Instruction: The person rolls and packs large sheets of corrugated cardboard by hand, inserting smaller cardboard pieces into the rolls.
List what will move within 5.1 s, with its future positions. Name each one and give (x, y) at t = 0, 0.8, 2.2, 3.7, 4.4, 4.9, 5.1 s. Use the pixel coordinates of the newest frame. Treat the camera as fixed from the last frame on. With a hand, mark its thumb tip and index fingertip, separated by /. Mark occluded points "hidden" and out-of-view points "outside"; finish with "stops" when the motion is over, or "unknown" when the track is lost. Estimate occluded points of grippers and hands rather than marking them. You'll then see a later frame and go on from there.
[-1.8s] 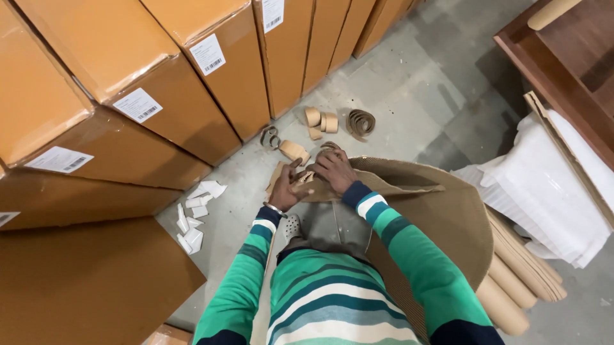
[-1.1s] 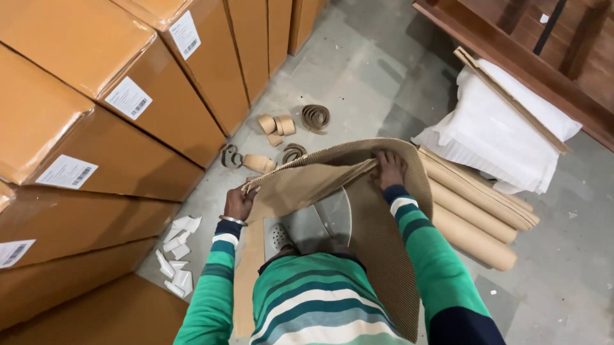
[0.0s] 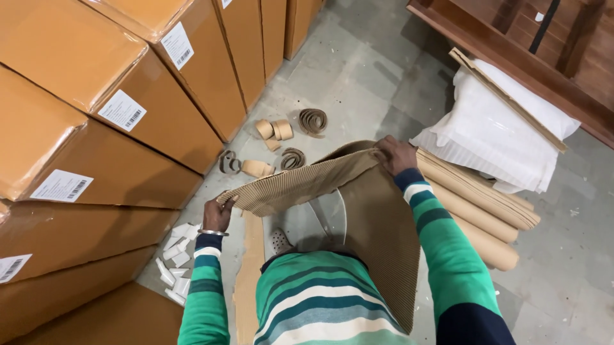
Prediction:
large corrugated cardboard sheet: (369, 196) (379, 241) (384, 212) (382, 221) (375, 228) (374, 225) (381, 241)
left hand: (237, 198)/(233, 193) (250, 229)/(258, 217) (205, 205)/(199, 207) (200, 215)/(196, 213) (202, 210)/(197, 209) (197, 208)/(191, 208) (195, 217)/(191, 214)
right hand: (373, 151)/(377, 147) (368, 208)/(346, 191) (379, 166)/(379, 162) (357, 174)/(355, 157) (357, 173)/(354, 167) (358, 173)/(356, 170) (360, 188)/(357, 185)

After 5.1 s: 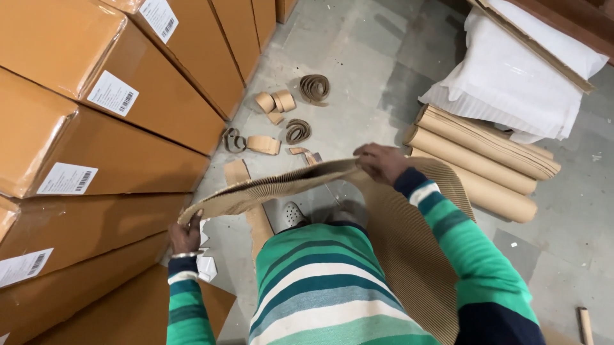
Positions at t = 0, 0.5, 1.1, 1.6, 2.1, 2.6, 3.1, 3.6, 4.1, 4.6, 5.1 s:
large corrugated cardboard sheet: (389, 216) (394, 231) (394, 234) (389, 226) (373, 197) (365, 212) (352, 211) (382, 221) (378, 209) (382, 210) (384, 205)
left hand: (201, 212)/(196, 209) (205, 229)/(203, 225) (207, 241)/(204, 235) (205, 233)/(205, 224) (206, 207)/(203, 202) (199, 266)/(210, 244) (241, 309)/(240, 282) (225, 288)/(233, 269) (221, 232)/(218, 227) (223, 228)/(219, 223) (216, 227)/(213, 223)
right hand: (362, 165)/(359, 163) (372, 192)/(361, 183) (372, 188)/(361, 178) (362, 163)/(354, 156) (365, 147)/(361, 144) (375, 180)/(366, 176) (402, 234)/(390, 227) (380, 182)/(377, 179) (377, 150)/(379, 147) (381, 150)/(383, 146) (371, 146)/(371, 143)

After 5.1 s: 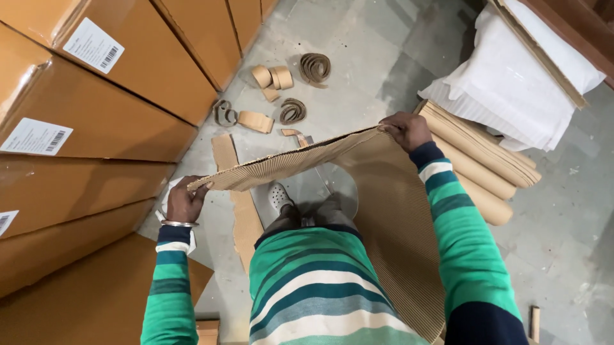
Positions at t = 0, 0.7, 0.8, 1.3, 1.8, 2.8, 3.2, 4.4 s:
large corrugated cardboard sheet: (386, 187) (386, 187) (389, 189) (346, 142) (347, 141) (346, 138) (349, 131) (370, 162)
left hand: (210, 185)/(206, 180) (210, 184)/(202, 182) (208, 183)/(201, 181) (198, 182)/(191, 180) (200, 183)/(197, 181) (201, 184)/(195, 182) (211, 192)/(205, 187) (346, 139)/(333, 111)
right hand: (382, 125)/(382, 122) (380, 125)/(381, 119) (378, 123)/(381, 118) (374, 118)/(377, 114) (375, 118)/(379, 116) (375, 117)/(376, 112) (375, 110)/(381, 104) (371, 124)/(374, 122)

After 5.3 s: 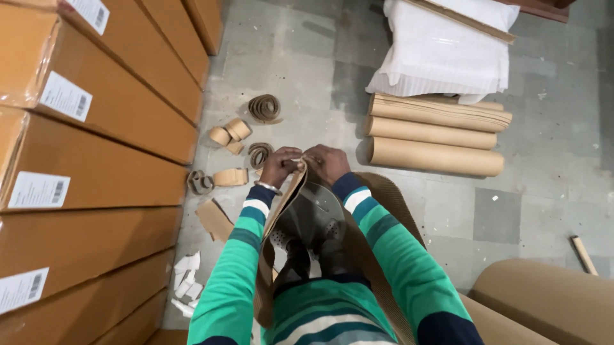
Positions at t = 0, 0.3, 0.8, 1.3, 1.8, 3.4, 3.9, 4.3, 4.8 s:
large corrugated cardboard sheet: (384, 196) (386, 195) (370, 185) (372, 185) (348, 164) (360, 203) (373, 252) (357, 256) (367, 247)
small rectangular cardboard piece: hidden hidden hidden (302, 219) (329, 220) hidden hidden hidden (453, 163)
left hand: (300, 165)/(303, 154) (301, 167)/(303, 161) (300, 165)/(303, 162) (297, 167)/(301, 164) (289, 150)/(293, 150) (294, 152)/(294, 151) (286, 160)/(286, 158) (282, 167)/(283, 165) (276, 172)/(277, 170)
right hand: (308, 157)/(308, 153) (306, 162)/(305, 160) (305, 182)/(312, 168) (318, 181)/(319, 176) (377, 197)/(373, 193) unknown

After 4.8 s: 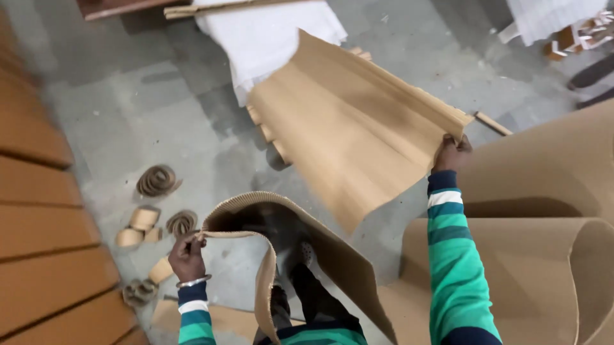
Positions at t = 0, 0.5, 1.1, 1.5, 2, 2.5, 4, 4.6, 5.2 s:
large corrugated cardboard sheet: (321, 244) (302, 214) (323, 241) (283, 228) (330, 211) (325, 215) (304, 181) (343, 181) (352, 183)
small rectangular cardboard piece: (350, 125) (386, 93) (361, 156) stops
left hand: (199, 236)/(199, 234) (199, 220)/(199, 217) (220, 192)/(219, 189) (218, 188)/(219, 186) (217, 193)/(219, 187) (208, 191)/(207, 189) (221, 195)/(227, 193) (232, 200)/(232, 200) (235, 202)/(231, 202)
right hand: (449, 135)/(450, 132) (393, 117)/(402, 113) (235, 200)/(217, 179) (222, 185)/(222, 181) (224, 189)/(216, 185) (211, 192)/(205, 188) (206, 165)/(217, 156) (295, 189)/(300, 183) (257, 243)/(261, 234)

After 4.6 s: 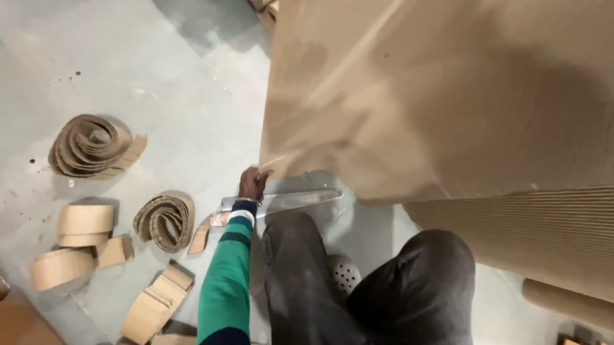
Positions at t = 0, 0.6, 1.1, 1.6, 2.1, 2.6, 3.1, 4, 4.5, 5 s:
large corrugated cardboard sheet: (441, 110) (455, 110) (431, 81) (530, 121) (386, 110) (453, 124) (456, 134) (462, 165) (460, 159) (467, 160)
left hand: (269, 172)/(266, 173) (269, 175)/(262, 177) (262, 181)/(249, 163) (281, 84)/(268, 70) (228, 66)/(213, 60) (164, 51)/(159, 32) (341, 53)/(340, 52) (396, 80)/(397, 75) (404, 75)/(397, 73) (413, 74)/(399, 75)
right hand: (409, 120)/(414, 110) (428, 190)/(432, 175) (399, 21)/outside (349, 44)/(341, 1) (419, 80)/(419, 71) (374, 53)/(373, 54) (362, 65)/(364, 63) (407, 87)/(404, 81) (419, 83)/(418, 80) (420, 81)/(419, 79)

